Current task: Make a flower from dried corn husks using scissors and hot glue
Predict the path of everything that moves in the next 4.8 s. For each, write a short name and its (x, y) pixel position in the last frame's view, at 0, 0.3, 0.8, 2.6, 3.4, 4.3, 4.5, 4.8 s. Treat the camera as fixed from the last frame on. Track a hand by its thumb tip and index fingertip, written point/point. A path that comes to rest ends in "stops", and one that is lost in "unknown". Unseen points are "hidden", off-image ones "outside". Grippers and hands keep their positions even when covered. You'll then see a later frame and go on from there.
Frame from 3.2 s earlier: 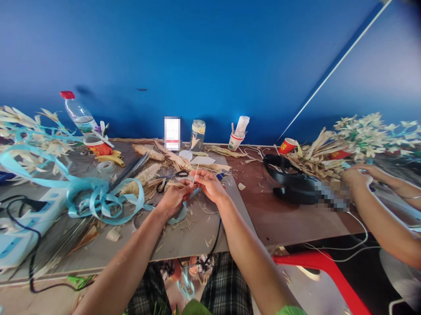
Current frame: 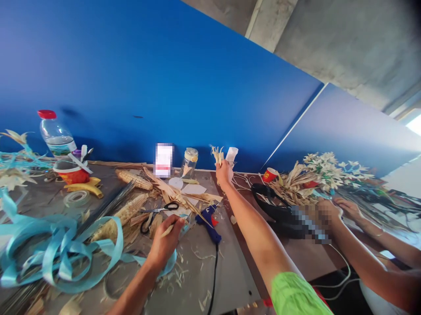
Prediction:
bunch of dried corn husk: (218, 157) (211, 175) (180, 194) (215, 174) stops
torn corn husk leaf: hidden hidden hidden (182, 202) (190, 203) (181, 204) (180, 206) (177, 210)
left hand: (184, 220)/(182, 229) (181, 217)/(182, 216) (180, 216)/(179, 221) (185, 220)/(186, 223) (186, 221)/(184, 223) (184, 219)/(180, 220) stops
right hand: (218, 164)/(219, 165) (214, 161)/(217, 169) (179, 205)/(183, 208) (181, 210)/(184, 214) (186, 214)/(187, 220) (184, 216)/(183, 200) stops

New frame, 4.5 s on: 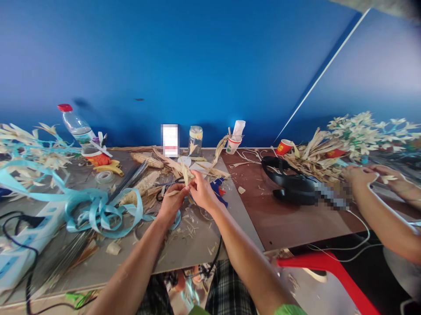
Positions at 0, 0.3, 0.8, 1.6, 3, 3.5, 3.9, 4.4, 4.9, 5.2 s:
torn corn husk leaf: (186, 177) (184, 181) (186, 180) (181, 179) (194, 183) (192, 186) stops
long thin corn husk strip: hidden hidden hidden hidden hidden hidden (210, 170) (218, 174) (208, 171) (207, 172)
right hand: (192, 187)/(189, 172) (191, 186)/(190, 173) (191, 188)/(190, 178) (189, 187)/(192, 178) (197, 177)/(196, 169) (195, 176)/(192, 176) (196, 174)/(194, 180) (211, 166)/(210, 173) (198, 173)/(197, 179) (197, 173)/(196, 180)

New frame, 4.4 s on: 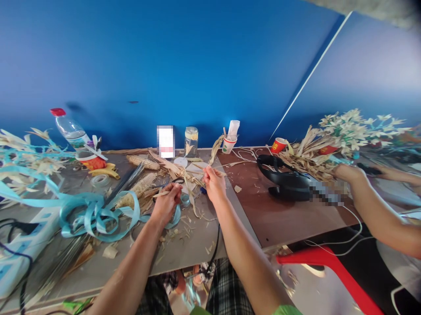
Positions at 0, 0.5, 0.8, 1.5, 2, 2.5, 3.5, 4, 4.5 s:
long thin corn husk strip: (214, 174) (204, 171) (203, 172) (197, 174) (188, 173) (191, 171) stops
left hand: (183, 184)/(182, 190) (182, 186)/(188, 192) (187, 190)/(189, 193) (189, 191)/(185, 194) (186, 189)/(183, 193) (190, 191)/(186, 194) (188, 189)/(185, 193) (189, 189)/(186, 194) (185, 188)/(186, 190)
right hand: (206, 166)/(205, 173) (194, 173)/(193, 179) (193, 174)/(192, 181) (194, 173)/(194, 183) (184, 186)/(184, 188) (186, 181)/(190, 185) (186, 183)/(185, 186) (185, 182)/(190, 187) (185, 180)/(192, 188)

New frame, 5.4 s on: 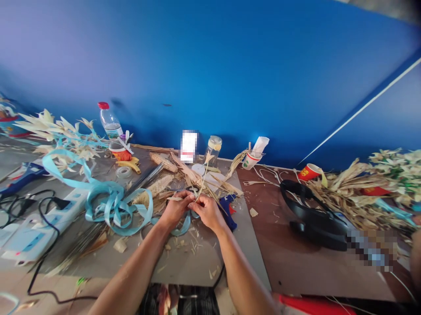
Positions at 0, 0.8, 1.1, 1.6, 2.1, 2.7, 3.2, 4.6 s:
small rolled corn husk piece: (176, 199) (176, 200) (175, 200) (179, 201) (179, 198) (179, 198) (190, 204) (181, 195)
long thin corn husk strip: (200, 190) (203, 190) (201, 190) (202, 193) (209, 187) (198, 187) (201, 188) (204, 191)
left hand: (195, 196)/(192, 201) (196, 199)/(196, 198) (197, 202)/(196, 199) (197, 209)/(197, 205) (197, 200)/(195, 202) (196, 196)/(196, 197) (193, 200)/(196, 202) (201, 202)/(197, 195)
right hand: (190, 204)/(197, 210) (192, 203)/(197, 208) (191, 207)/(197, 211) (190, 214)/(198, 216) (211, 192)/(207, 189) (199, 196)/(198, 196) (199, 201)/(194, 190) (201, 195)/(202, 200)

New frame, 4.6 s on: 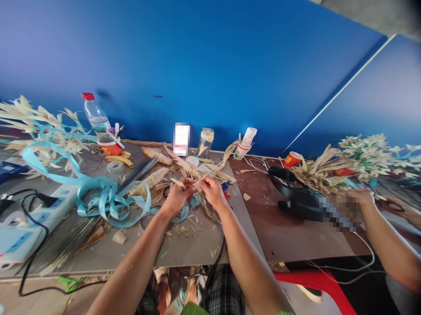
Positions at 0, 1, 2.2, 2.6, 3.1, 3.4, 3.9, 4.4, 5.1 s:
small rolled corn husk piece: (178, 183) (176, 181) (183, 184) (185, 184) (181, 184) (182, 185) (182, 186) (184, 187) (189, 189)
long thin corn husk strip: (201, 179) (200, 179) (200, 172) (200, 175) (206, 172) (203, 173) (204, 171) (201, 173) (201, 175)
left hand: (199, 188)/(194, 183) (194, 181)/(192, 183) (199, 186)/(196, 192) (200, 188)/(196, 194) (197, 184)/(196, 192) (195, 183)/(198, 195) (199, 186)/(195, 191) (198, 188)/(198, 193) (196, 190)/(195, 195)

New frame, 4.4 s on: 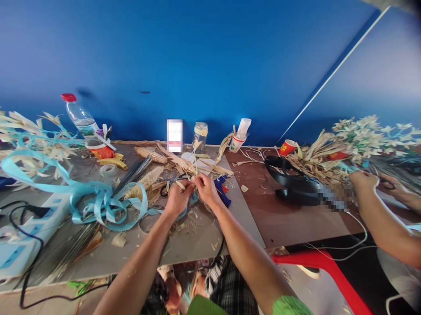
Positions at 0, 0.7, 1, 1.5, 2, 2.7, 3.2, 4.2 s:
left hand: (195, 184)/(195, 190) (193, 186)/(192, 192) (193, 182)/(191, 187) (195, 182)/(193, 188) (196, 184)/(191, 187) (190, 182)/(188, 185) (192, 182)/(189, 185) (193, 186)/(193, 184)
right hand: (194, 177)/(196, 184) (193, 176)/(196, 185) (196, 174)/(199, 183) (192, 177)/(193, 184) (192, 177)/(195, 184) (206, 168)/(203, 177) (192, 180)/(190, 179) (192, 177)/(197, 184)

